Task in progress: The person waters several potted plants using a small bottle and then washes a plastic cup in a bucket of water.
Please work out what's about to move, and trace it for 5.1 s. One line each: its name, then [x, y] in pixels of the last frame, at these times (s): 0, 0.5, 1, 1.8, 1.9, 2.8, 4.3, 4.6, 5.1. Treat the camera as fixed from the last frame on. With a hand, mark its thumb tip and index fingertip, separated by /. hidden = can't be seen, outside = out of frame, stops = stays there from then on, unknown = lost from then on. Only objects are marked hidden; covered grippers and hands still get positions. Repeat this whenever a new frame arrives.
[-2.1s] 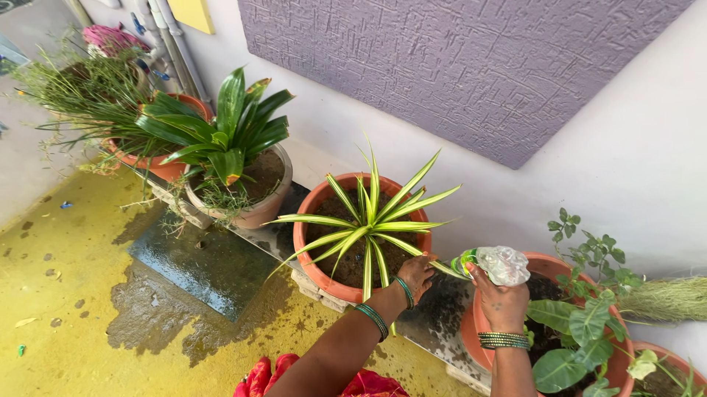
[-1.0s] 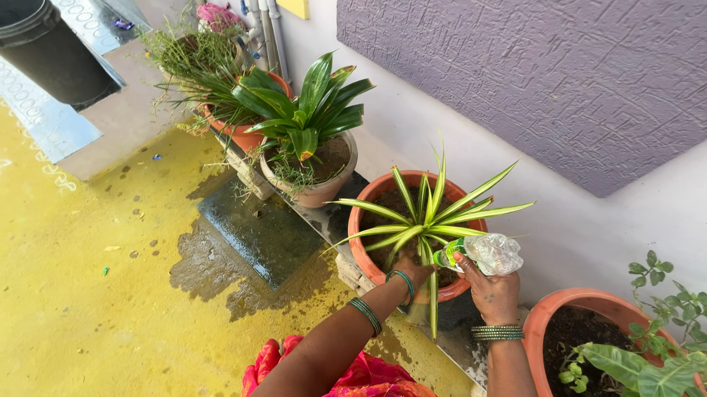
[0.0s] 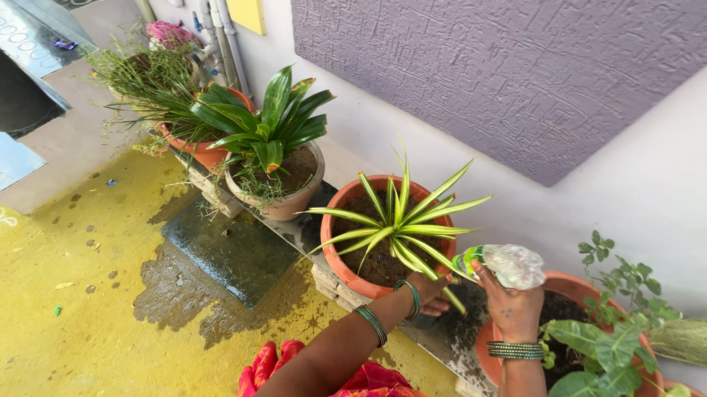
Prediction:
clear plastic bottle with green label: [503, 266] [517, 223] [498, 216] [502, 192] [499, 191] [501, 203] [494, 184] [521, 180] [459, 179]
left hand: [450, 280]/[447, 292] [436, 249]/[432, 228] [455, 235]/[458, 221] [451, 208]/[446, 189] [447, 210]/[447, 191] [440, 222]/[433, 205] [438, 204]/[440, 203] [441, 203]/[441, 203] [408, 176]/[401, 164]
right hand: [476, 267]/[484, 262] [494, 218]/[506, 214] [477, 211]/[490, 211] [482, 186]/[496, 187] [478, 185]/[489, 185] [481, 196]/[492, 199] [475, 175]/[495, 178] [500, 166]/[532, 174] [439, 176]/[452, 173]

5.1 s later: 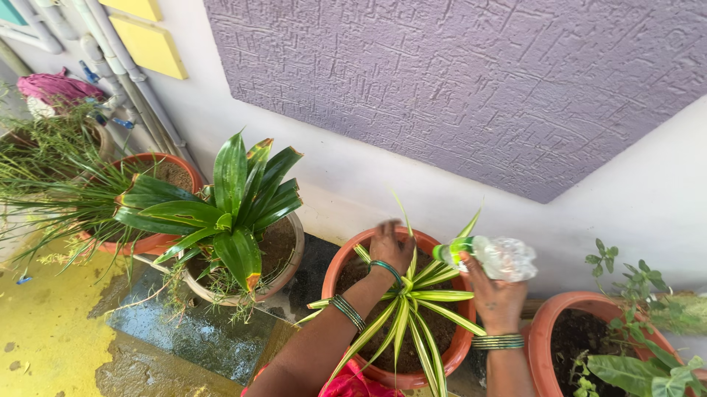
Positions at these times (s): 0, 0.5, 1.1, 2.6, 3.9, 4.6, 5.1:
clear plastic bottle with green label: [489, 257] [457, 252] [466, 256] [474, 275] [457, 288] [482, 307] [519, 335]
left hand: [411, 239]/[399, 224] [397, 248]/[381, 229] [405, 250]/[402, 227] [399, 234]/[386, 207] [406, 291]/[395, 294] [404, 318]/[399, 297] [443, 364]/[437, 344]
right hand: [465, 257]/[476, 247] [435, 251]/[443, 243] [445, 255]/[451, 251] [448, 273]/[455, 264] [435, 292]/[442, 284] [462, 309]/[482, 306] [505, 333]/[515, 332]

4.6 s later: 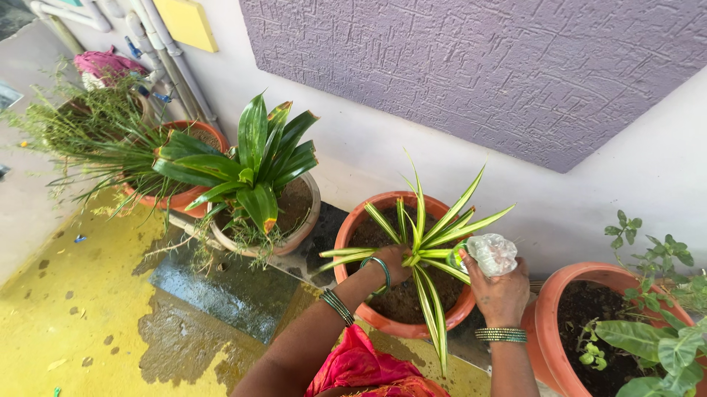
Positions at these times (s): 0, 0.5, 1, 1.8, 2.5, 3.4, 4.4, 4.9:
clear plastic bottle with green label: [483, 255] [517, 279] [504, 290] [547, 279] [510, 238] [535, 238] [555, 247] [547, 212]
left hand: [410, 271]/[407, 254] [445, 313]/[441, 296] [428, 299]/[425, 291] [428, 301]/[423, 290] [425, 301]/[421, 288] [425, 302]/[422, 289] [423, 300]/[426, 293] [422, 303]/[427, 292]
right hand: [463, 255]/[483, 255] [502, 275]/[514, 279] [492, 290]/[495, 283] [536, 270]/[539, 270] [499, 232]/[498, 234] [527, 228]/[522, 232] [547, 240]/[545, 238] [537, 207]/[536, 203]

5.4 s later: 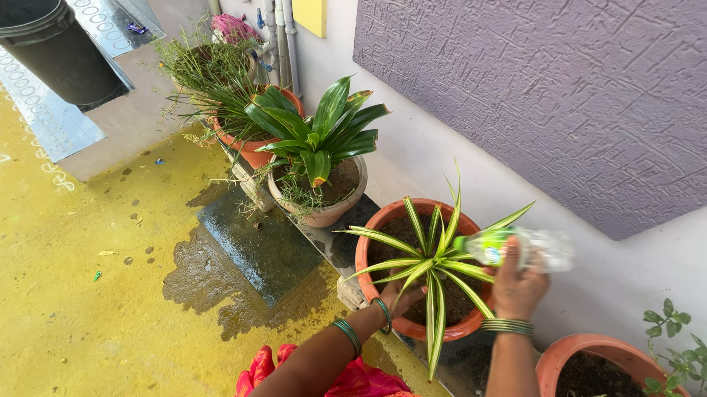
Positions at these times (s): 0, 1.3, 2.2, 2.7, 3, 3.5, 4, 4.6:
clear plastic bottle with green label: [516, 248] [524, 261] [448, 261] [477, 287] [486, 286] [494, 283] [529, 305] [529, 279]
left hand: [428, 290]/[418, 270] [380, 221]/[394, 225] [372, 238]/[377, 236] [382, 250]/[385, 244] [368, 235]/[365, 224] [411, 271]/[419, 255] [423, 340]/[430, 325] [424, 328]/[429, 301]
right hand: [514, 239]/[508, 242] [516, 251]/[517, 257] [437, 246]/[442, 257] [466, 270]/[476, 276] [478, 271]/[482, 284] [480, 271]/[492, 276] [518, 294]/[524, 305] [523, 268]/[526, 266]

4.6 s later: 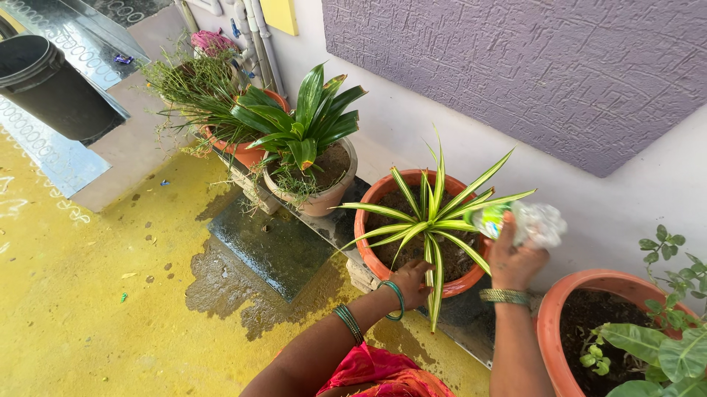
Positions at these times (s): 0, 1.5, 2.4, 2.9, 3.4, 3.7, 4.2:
clear plastic bottle with green label: [517, 223] [433, 190] [350, 113] [336, 93] [350, 90] [368, 85] [353, 64]
left hand: [429, 291]/[431, 266] [359, 247]/[363, 233] [315, 158]/[305, 153] [311, 154]/[295, 139] [304, 151]/[300, 147] [302, 149]/[294, 146] [300, 149]/[291, 146]
right hand: [509, 212]/[513, 212] [431, 182]/[432, 191] [337, 109]/[358, 113] [325, 89]/[336, 97] [343, 84]/[353, 90] [357, 82]/[369, 94] [341, 59]/[353, 65]

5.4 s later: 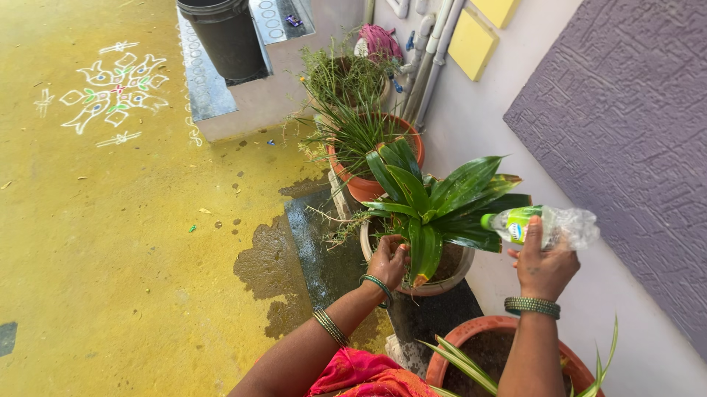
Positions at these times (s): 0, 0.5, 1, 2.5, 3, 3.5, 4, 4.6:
clear plastic bottle with green label: [541, 227] [506, 274] [520, 261] [508, 267] [479, 260] [376, 276] [370, 287] [387, 300]
left hand: [405, 245]/[401, 239] [411, 274]/[410, 275] [411, 274]/[411, 274] [413, 277]/[417, 276] [386, 271]/[391, 271] [357, 256]/[369, 276] [366, 290]/[364, 290] [387, 302]/[381, 308]
right hand: [533, 216]/[536, 224] [498, 266]/[503, 282] [511, 253]/[510, 264] [499, 263]/[501, 271] [472, 254]/[472, 261] [372, 288]/[392, 267] [392, 280]/[383, 280] [405, 287]/[393, 289]

